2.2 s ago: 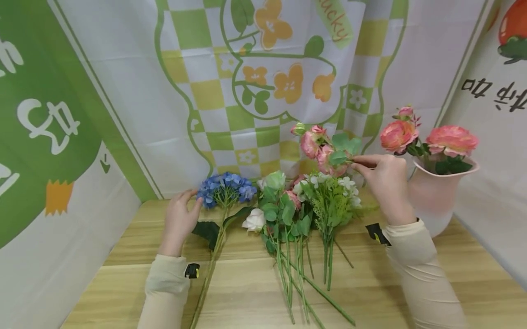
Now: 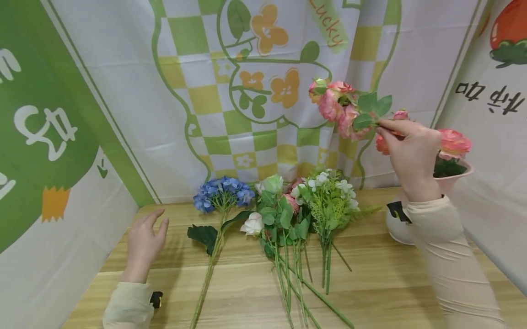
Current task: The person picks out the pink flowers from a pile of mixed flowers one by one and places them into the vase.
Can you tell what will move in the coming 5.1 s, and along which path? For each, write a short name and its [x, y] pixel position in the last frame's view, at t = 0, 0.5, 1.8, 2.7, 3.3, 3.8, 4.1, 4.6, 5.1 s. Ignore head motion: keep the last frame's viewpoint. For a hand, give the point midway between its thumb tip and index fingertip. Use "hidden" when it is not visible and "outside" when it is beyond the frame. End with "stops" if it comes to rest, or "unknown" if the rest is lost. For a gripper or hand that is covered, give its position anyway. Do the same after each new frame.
pink peony stem: [352, 113] [369, 120] [382, 139] [393, 143] [394, 147] [394, 145] [397, 144] [399, 143] [404, 140]
right hand: [370, 123] [381, 131] [395, 149] [402, 157] [402, 153] [399, 152] [405, 151] [404, 150] [408, 153]

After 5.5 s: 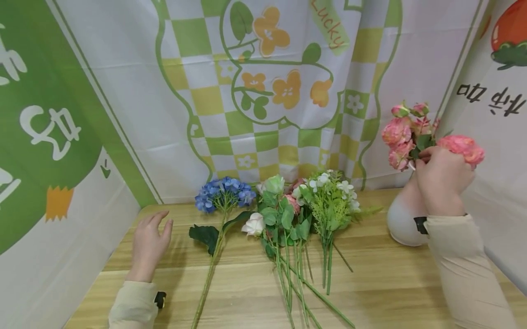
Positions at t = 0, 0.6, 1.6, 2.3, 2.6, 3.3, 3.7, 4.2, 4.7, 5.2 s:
pale green rose stem: [275, 185] [275, 185] [275, 185] [275, 185] [275, 185] [275, 185] [269, 187] [255, 189] [244, 191] [243, 193]
left hand: [166, 215] [177, 211] [225, 207] [267, 213] [280, 216] [284, 217] [278, 217] [265, 218] [256, 213] [259, 215]
right hand: [409, 158] [384, 162] [337, 183] [335, 190] stops

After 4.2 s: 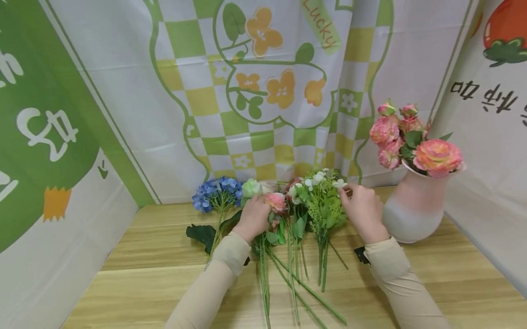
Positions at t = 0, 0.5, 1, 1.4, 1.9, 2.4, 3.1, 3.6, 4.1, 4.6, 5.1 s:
pink peony stem: [277, 207] [277, 207] [277, 207] [277, 207] [266, 207] [262, 203] [252, 195] [247, 190] [237, 179] [231, 172] [220, 173]
pale green rose stem: [251, 188] [241, 190] [239, 192] [237, 196] [235, 196] [228, 196] hidden hidden [240, 209] [235, 208] [234, 208]
left hand: [261, 216] [253, 212] [255, 214] [256, 210] [255, 213] [249, 210] [249, 198] [247, 192] [244, 178] [236, 168] [227, 164]

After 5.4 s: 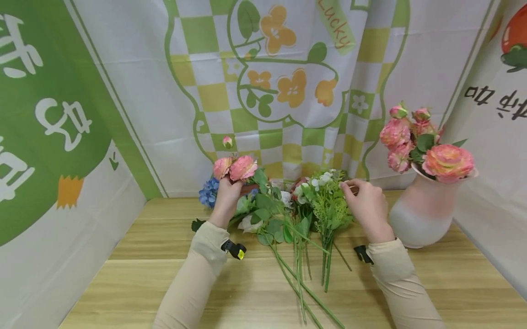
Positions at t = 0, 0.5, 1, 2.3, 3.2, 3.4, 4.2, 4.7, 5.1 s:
pink peony stem: [240, 175] [238, 180] [220, 175] [235, 175] [251, 178] [254, 176] [266, 177] [267, 178] [273, 180]
left hand: [240, 170] [237, 173] [222, 170] [233, 169] [253, 181] [255, 175] [268, 180] [271, 180] [277, 183]
right hand: [334, 183] [337, 181] [337, 182] [326, 183] [300, 177] [290, 180] [286, 187] [286, 190] [290, 192]

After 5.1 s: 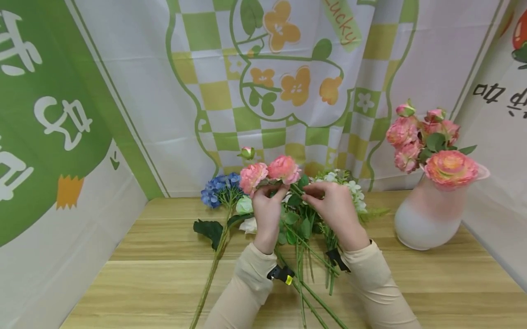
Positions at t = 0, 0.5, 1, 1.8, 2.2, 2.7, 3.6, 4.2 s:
pink peony stem: [277, 180] [278, 180] [278, 180] [285, 181] [295, 177] [301, 174] [334, 163] [379, 150]
left hand: [280, 183] [281, 183] [282, 183] [291, 185] [291, 185] [279, 196] [223, 198] [208, 200]
right hand: [294, 192] [294, 194] [295, 191] [303, 189] [312, 184] [316, 181] [346, 173] [387, 164]

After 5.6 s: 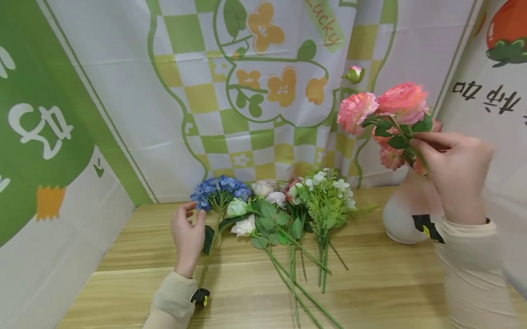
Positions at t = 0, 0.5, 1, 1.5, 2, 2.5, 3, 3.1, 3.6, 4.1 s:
pink peony stem: [392, 119] [382, 101] [361, 92] [339, 101] [356, 99] [345, 102] [370, 106] [374, 110] [401, 117] [417, 116]
left hand: [195, 206] [191, 207] [176, 206] [166, 211] [169, 213] [169, 214] [170, 215] [170, 215] [170, 218] [163, 219]
right hand: [402, 136] [388, 117] [371, 106] [360, 110] [375, 108] [366, 107] [386, 116] [388, 119] [408, 130] [420, 132]

